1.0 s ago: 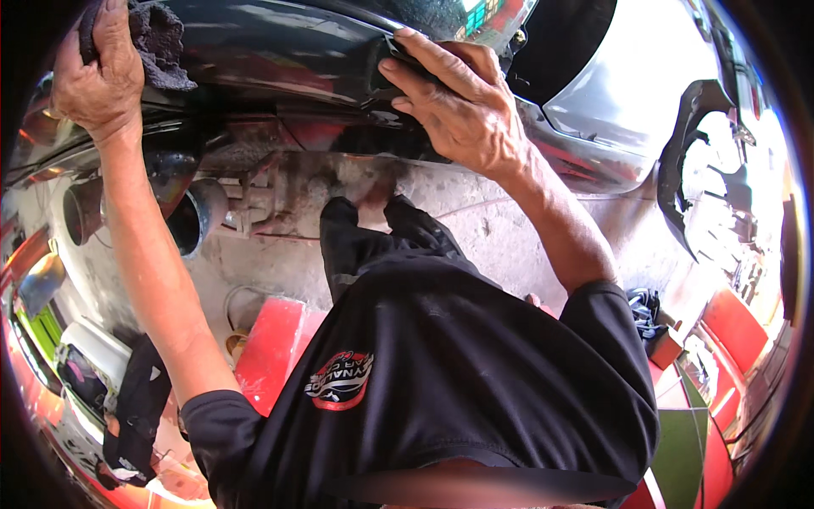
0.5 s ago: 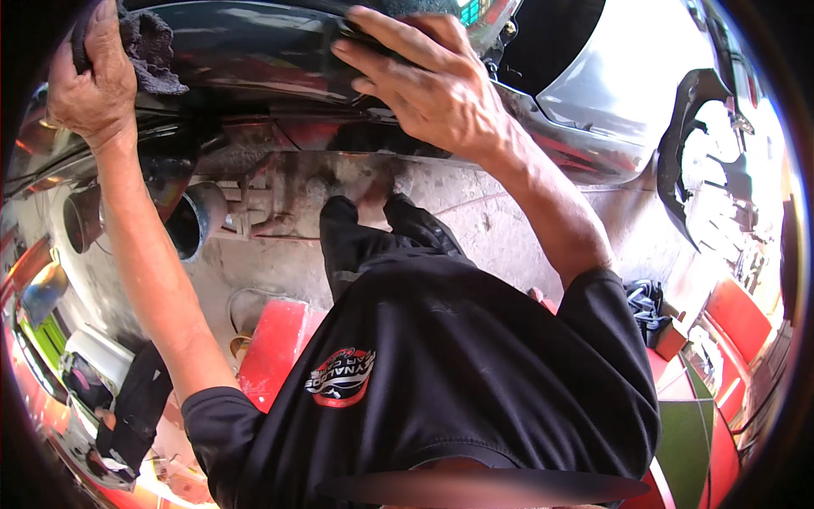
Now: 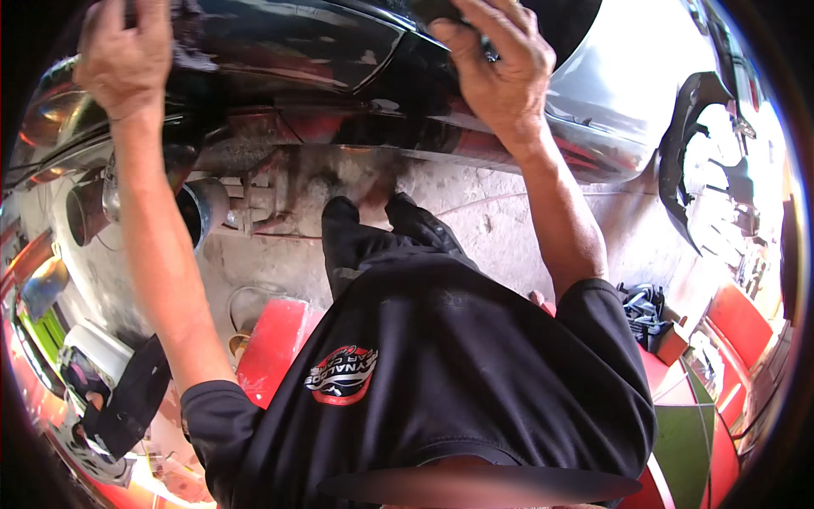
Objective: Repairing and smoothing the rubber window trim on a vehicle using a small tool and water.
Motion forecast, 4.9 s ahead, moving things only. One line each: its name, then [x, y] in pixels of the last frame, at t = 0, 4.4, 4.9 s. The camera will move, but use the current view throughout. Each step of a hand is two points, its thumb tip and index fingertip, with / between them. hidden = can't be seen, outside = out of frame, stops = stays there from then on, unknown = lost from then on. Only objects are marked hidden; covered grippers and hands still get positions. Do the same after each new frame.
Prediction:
small dark sanding pad: [468, 33] [394, 45] [387, 46]
right hand: [444, 23]/outside [384, 92]/[368, 58] [374, 80]/[355, 44]

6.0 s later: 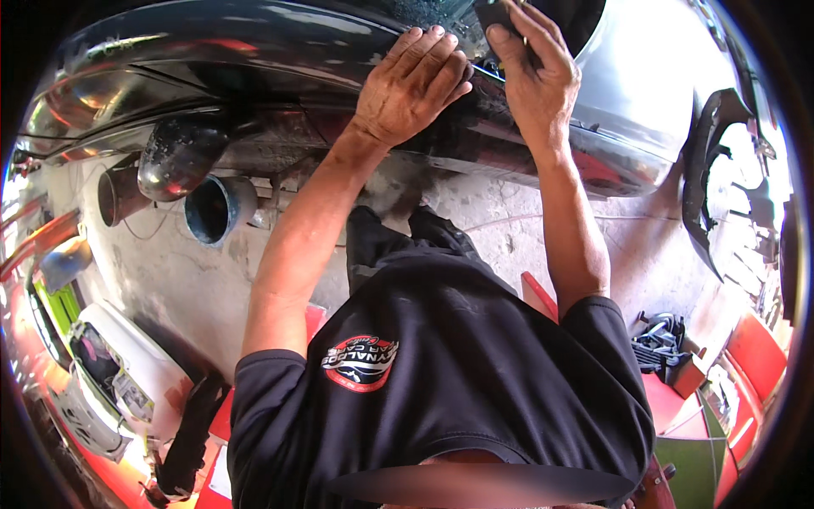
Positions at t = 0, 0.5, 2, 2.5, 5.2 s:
small dark sanding pad: [500, 20] [411, 63] [362, 42] [313, 22] [262, 40]
left hand: [464, 81]/[460, 58] outside outside outside unknown
right hand: [492, 32]/[503, 5] [401, 97]/[394, 66] [364, 78]/[348, 50] [321, 57]/[302, 31] [291, 59]/[231, 60]

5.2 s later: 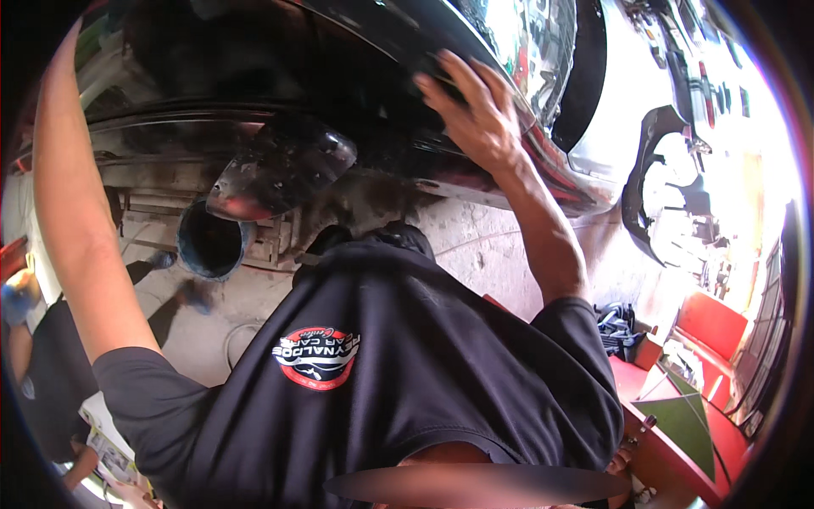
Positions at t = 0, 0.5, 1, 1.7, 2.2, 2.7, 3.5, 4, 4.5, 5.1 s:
gray-purple cloth rag: hidden hidden hidden [415, 48] hidden hidden outside hidden [164, 145] [221, 238]
small dark sanding pad: [438, 76] [452, 99] [464, 119] [539, 119] [505, 105] outside [445, 25] [479, 66] [459, 56] [221, 273]
right hand: [446, 102]/[415, 85] [450, 86]/[436, 59] [480, 139]/[455, 129] [531, 137]/[535, 116] [481, 130]/[486, 99] outside [432, 53]/[425, 23] [462, 85]/[466, 57] [431, 83]/[439, 51] [237, 287]/[212, 274]

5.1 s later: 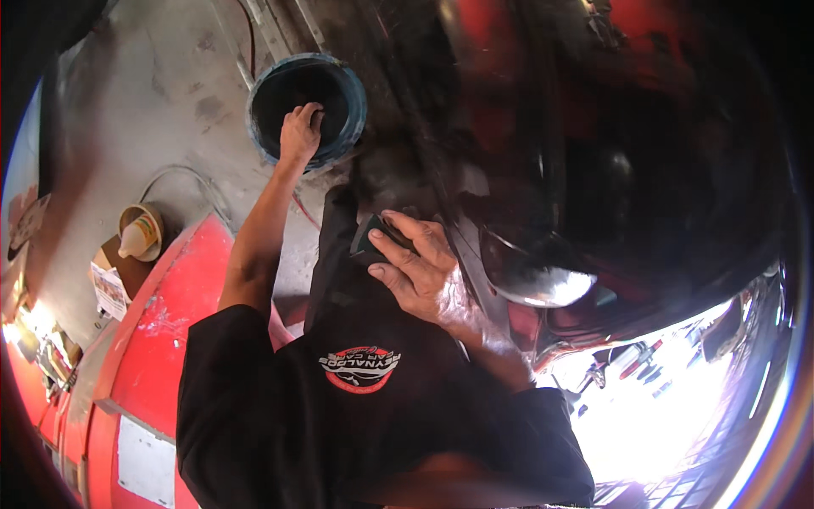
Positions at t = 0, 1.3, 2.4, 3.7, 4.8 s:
small dark sanding pad: [378, 241] [353, 135] [301, 130] [362, 186] [550, 355]
left hand: [320, 111]/[320, 107] [331, 127]/[334, 121] [273, 132]/[268, 104] [645, 142]/[635, 143] [609, 327]/[620, 330]
right hand: [375, 270]/[373, 235] [351, 142]/[359, 122] [306, 148]/[318, 119] [375, 195]/[374, 180] [551, 359]/[556, 352]

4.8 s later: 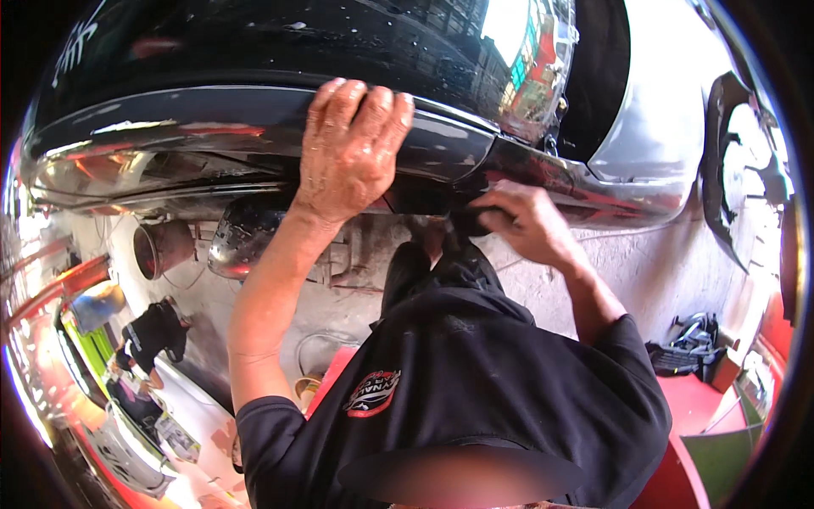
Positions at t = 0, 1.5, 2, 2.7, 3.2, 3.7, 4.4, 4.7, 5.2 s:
small dark sanding pad: [472, 220] [483, 196] [514, 205] [527, 156] [510, 159] [507, 157] [538, 141] [511, 160] [496, 157]
left hand: [381, 128]/[403, 95] [459, 199]/[448, 188] [487, 196]/[476, 180] [482, 164]/[472, 149] [464, 150]/[446, 137] [466, 151]/[451, 137] [472, 155]/[450, 140] [472, 152]/[450, 139] [466, 150]/[456, 136]
right hand: [488, 218]/[478, 205] [482, 206]/[483, 166] [496, 206]/[500, 180] [528, 170]/[519, 137] [519, 173]/[504, 147] [517, 166]/[501, 142] [539, 151]/[529, 125] [516, 176]/[499, 145] [501, 174]/[482, 140]

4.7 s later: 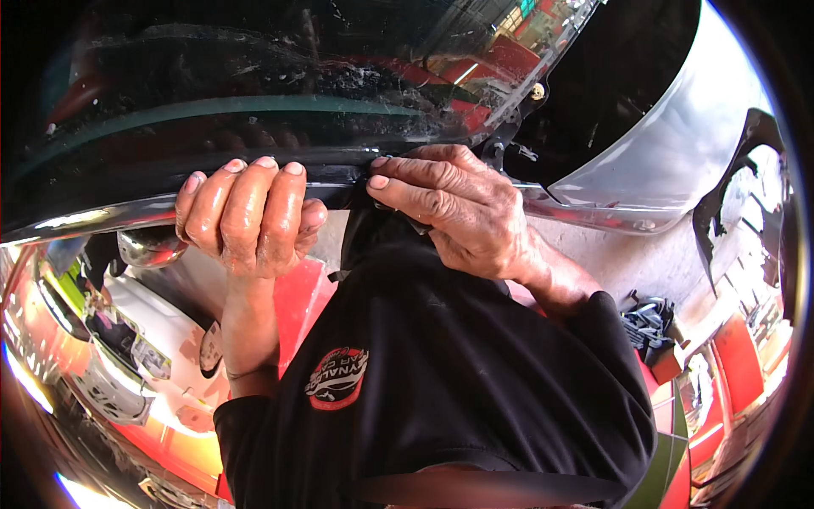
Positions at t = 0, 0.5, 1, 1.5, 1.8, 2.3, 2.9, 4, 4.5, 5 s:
small dark sanding pad: [401, 195] [367, 200] [323, 203] [312, 200] [304, 203] [292, 204] [300, 202] [248, 192] [425, 137] [254, 252]
left hand: [318, 205]/[296, 172] [303, 210]/[298, 174] [39, 224]/[35, 187] [34, 231]/[33, 190] [35, 232]/[35, 194] [34, 240]/[33, 196] [37, 237]/[38, 191] [51, 203]/[59, 191] [279, 175]/[242, 156] [314, 302]/[204, 201]
right hand: [411, 210]/[373, 183] [379, 216]/[338, 183] [355, 210]/[299, 181] [333, 228]/[289, 180] [331, 220]/[273, 183] [330, 195]/[255, 180] [342, 194]/[272, 177] [276, 179]/[210, 174] [410, 138]/[389, 111] [305, 288]/[260, 263]

